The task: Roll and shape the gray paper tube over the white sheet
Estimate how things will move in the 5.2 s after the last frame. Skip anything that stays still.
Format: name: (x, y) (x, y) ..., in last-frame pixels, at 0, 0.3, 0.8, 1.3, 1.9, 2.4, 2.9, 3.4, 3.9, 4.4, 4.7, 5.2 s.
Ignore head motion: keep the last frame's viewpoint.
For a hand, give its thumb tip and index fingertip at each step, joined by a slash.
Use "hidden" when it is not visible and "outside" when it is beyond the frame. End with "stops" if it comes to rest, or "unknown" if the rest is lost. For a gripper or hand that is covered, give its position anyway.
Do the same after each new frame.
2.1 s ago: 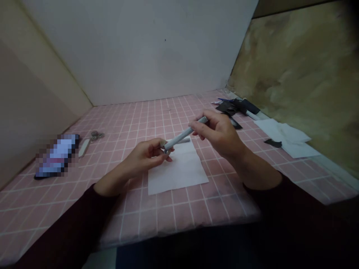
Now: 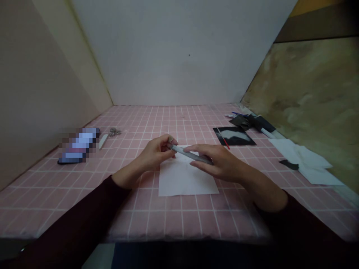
gray rolled paper tube: (191, 155) (191, 155) (198, 155) (192, 154) (196, 157) (192, 148) (188, 156) (196, 146) (190, 153) (194, 150) (198, 148) (187, 156)
left hand: (178, 153)/(177, 147) (178, 152)/(177, 146) (180, 154)/(180, 150) (180, 149)/(174, 145) (182, 158)/(180, 152) (183, 156)/(178, 150) (185, 160)/(181, 155) (184, 158)/(181, 153) (185, 158)/(181, 153) (183, 160)/(180, 157) (187, 164)/(183, 157) (185, 161)/(184, 156)
right hand: (194, 163)/(183, 151) (194, 159)/(184, 152) (199, 154)/(189, 157) (191, 157)/(180, 147) (192, 156)/(184, 158) (197, 150)/(200, 150) (193, 153)/(193, 155) (196, 146)/(199, 152) (195, 150)/(196, 151) (195, 150)/(196, 151) (197, 144)/(202, 152) (191, 149)/(196, 154)

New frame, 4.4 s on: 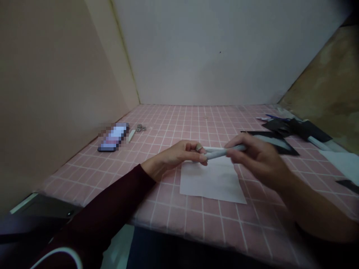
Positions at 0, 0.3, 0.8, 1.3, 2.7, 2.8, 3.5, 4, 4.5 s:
gray rolled paper tube: (222, 152) (227, 151) (212, 157) (230, 146) (211, 158) (219, 152) (218, 156) (213, 161) (223, 150)
right hand: (224, 153)/(224, 154) (226, 147)/(231, 155) (219, 151)/(223, 157) (231, 144)/(233, 148) (219, 151)/(222, 156) (223, 147)/(226, 153) (226, 156)/(226, 155) (221, 160)/(222, 160) (229, 143)/(233, 152)

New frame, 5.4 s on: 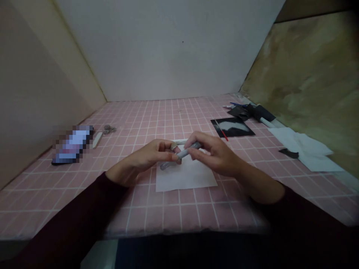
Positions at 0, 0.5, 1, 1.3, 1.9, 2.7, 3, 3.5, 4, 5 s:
gray rolled paper tube: (182, 155) (186, 150) (187, 147) (184, 149) (184, 147) (190, 145) (194, 139) (182, 148) (195, 138) (188, 143)
left hand: (180, 159)/(181, 157) (180, 159)/(180, 154) (182, 155)/(178, 149) (182, 153)/(179, 148) (182, 152)/(176, 146) (182, 156)/(178, 149) (183, 154)/(176, 147) stops
right hand: (190, 150)/(190, 150) (192, 146)/(192, 147) (190, 140)/(194, 145) (189, 139)/(195, 147) (191, 144)/(193, 143) (194, 138)/(195, 140) (196, 132)/(202, 139) (188, 139)/(192, 146) (198, 133)/(200, 138) (191, 141)/(194, 142)

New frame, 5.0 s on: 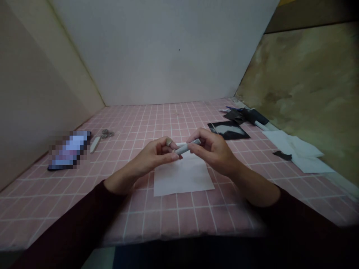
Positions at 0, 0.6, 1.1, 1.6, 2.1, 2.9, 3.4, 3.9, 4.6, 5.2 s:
gray rolled paper tube: (185, 148) (180, 155) (187, 147) (178, 151) (190, 142) (175, 158) (190, 144) (177, 154) (187, 149) (177, 158)
left hand: (180, 156)/(175, 152) (180, 159)/(176, 157) (179, 158)/(178, 158) (180, 156)/(176, 151) (181, 156)/(177, 152) (178, 156)/(180, 161) (179, 157)/(175, 151) (179, 158)/(176, 152) (177, 157)/(181, 164) (179, 157)/(180, 162)
right hand: (187, 146)/(190, 147) (182, 154)/(183, 152) (188, 146)/(189, 147) (185, 144)/(191, 148) (192, 138)/(196, 142) (187, 150)/(186, 151) (193, 138)/(197, 144) (185, 149)/(188, 152) (190, 147)/(189, 148) (187, 151)/(187, 152)

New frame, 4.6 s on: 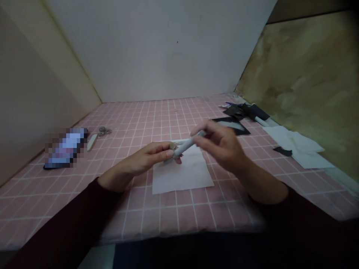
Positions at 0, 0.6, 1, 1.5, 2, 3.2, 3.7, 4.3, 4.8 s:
gray rolled paper tube: (186, 146) (175, 155) (185, 144) (179, 148) (189, 142) (181, 150) (185, 144) (192, 139) (177, 156)
left hand: (175, 154)/(180, 162) (177, 154)/(178, 159) (178, 155)/(176, 152) (176, 154)/(173, 148) (179, 155)/(179, 154) (178, 157)/(174, 152) (175, 153)/(173, 149) (178, 154)/(174, 149) (177, 156)/(182, 161)
right hand: (189, 144)/(188, 144) (185, 148)/(185, 149) (188, 137)/(194, 143) (184, 141)/(188, 146) (190, 138)/(192, 142) (184, 143)/(192, 148) (187, 136)/(194, 146) (192, 134)/(195, 140) (185, 150)/(183, 150)

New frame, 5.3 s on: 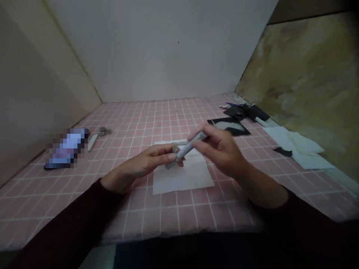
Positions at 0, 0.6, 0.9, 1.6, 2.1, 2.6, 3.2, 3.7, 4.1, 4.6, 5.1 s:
gray rolled paper tube: (186, 149) (187, 146) (188, 143) (182, 147) (184, 145) (194, 137) (191, 140) (173, 155) (188, 144) (178, 148) (188, 141)
left hand: (178, 156)/(182, 164) (180, 161)/(174, 153) (179, 157)/(171, 149) (178, 150)/(173, 147) (179, 158)/(172, 151) (178, 154)/(173, 148) (175, 150)/(174, 149) (175, 153)/(174, 153) (178, 156)/(174, 151) stops
right hand: (192, 143)/(190, 144) (189, 139)/(195, 145) (189, 135)/(196, 143) (187, 140)/(188, 142) (192, 136)/(195, 139) (194, 131)/(197, 137) (192, 140)/(190, 140) (185, 148)/(182, 147) (189, 138)/(191, 144) (185, 140)/(188, 145) (188, 138)/(188, 141)

